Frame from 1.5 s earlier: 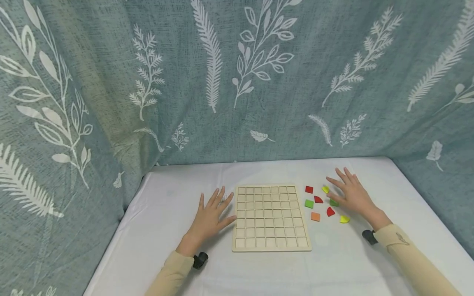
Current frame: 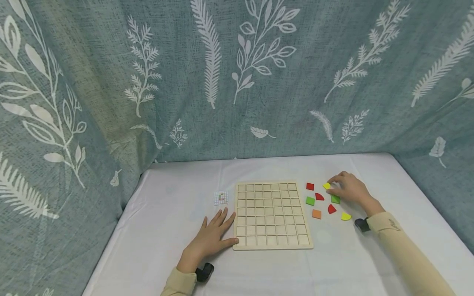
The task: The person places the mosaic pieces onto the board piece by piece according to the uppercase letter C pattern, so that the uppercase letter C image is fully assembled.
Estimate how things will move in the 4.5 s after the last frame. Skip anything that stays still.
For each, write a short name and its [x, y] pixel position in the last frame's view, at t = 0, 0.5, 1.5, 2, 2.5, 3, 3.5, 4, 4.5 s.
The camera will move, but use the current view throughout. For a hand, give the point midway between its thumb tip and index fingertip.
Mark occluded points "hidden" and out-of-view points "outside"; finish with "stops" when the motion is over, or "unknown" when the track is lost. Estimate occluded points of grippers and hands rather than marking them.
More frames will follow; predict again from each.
yellow quarter-circle tile: [327, 186] [320, 184] [294, 183] [283, 186] [273, 188] [267, 191] [263, 193] stops
right hand: [316, 187] [309, 185] [283, 183] [272, 186] [263, 188] [257, 191] stops

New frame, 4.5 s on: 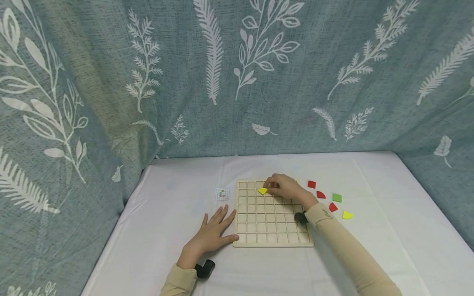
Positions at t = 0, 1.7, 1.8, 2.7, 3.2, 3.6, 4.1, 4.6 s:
right hand: [255, 188] [250, 190] [250, 190] [250, 191] [251, 191] [255, 191] [262, 190] [277, 185]

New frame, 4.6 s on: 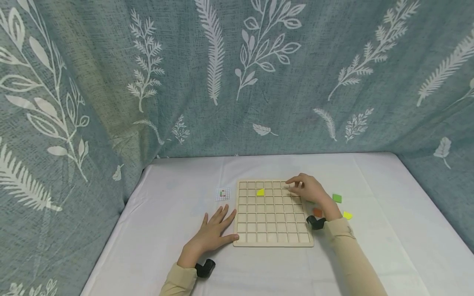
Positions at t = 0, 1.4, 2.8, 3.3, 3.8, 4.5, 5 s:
red square tile: hidden [312, 184] [284, 188] [275, 190] [270, 191] stops
right hand: [277, 185] [302, 183] [274, 187] [265, 189] [260, 191] [258, 191] [263, 190]

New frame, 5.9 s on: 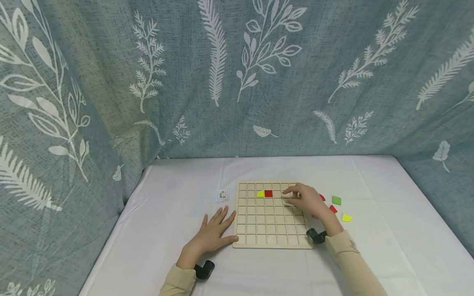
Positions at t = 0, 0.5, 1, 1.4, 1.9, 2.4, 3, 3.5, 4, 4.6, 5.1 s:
yellow quarter-circle tile: [347, 218] [347, 218] [347, 218] [347, 218] [347, 218] [347, 218] [347, 217] [343, 217] [336, 213] [323, 210] [311, 206]
right hand: [273, 196] [286, 199] [298, 200] [309, 206] [321, 211] [331, 216] [333, 217] [330, 215] [322, 211] [311, 208] [299, 205]

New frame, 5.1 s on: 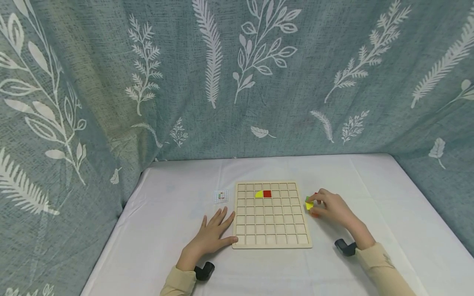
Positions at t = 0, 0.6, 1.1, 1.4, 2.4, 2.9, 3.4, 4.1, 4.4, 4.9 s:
yellow quarter-circle tile: [309, 206] [298, 200] [289, 198] [285, 197] [281, 196] [281, 195] [281, 194] [279, 194] stops
right hand: [297, 205] [286, 199] [277, 196] [273, 196] [270, 195] [270, 195] [270, 195] [268, 193] stops

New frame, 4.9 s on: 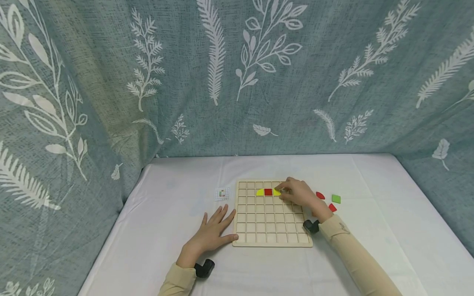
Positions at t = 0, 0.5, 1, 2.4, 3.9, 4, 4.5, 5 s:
green square tile: [336, 198] [336, 198] [336, 198] [336, 198] [336, 198] [335, 198] [329, 197] [325, 197]
right hand: [267, 191] [268, 191] [274, 190] [312, 195] [326, 197] [326, 197] [320, 196] [316, 196]

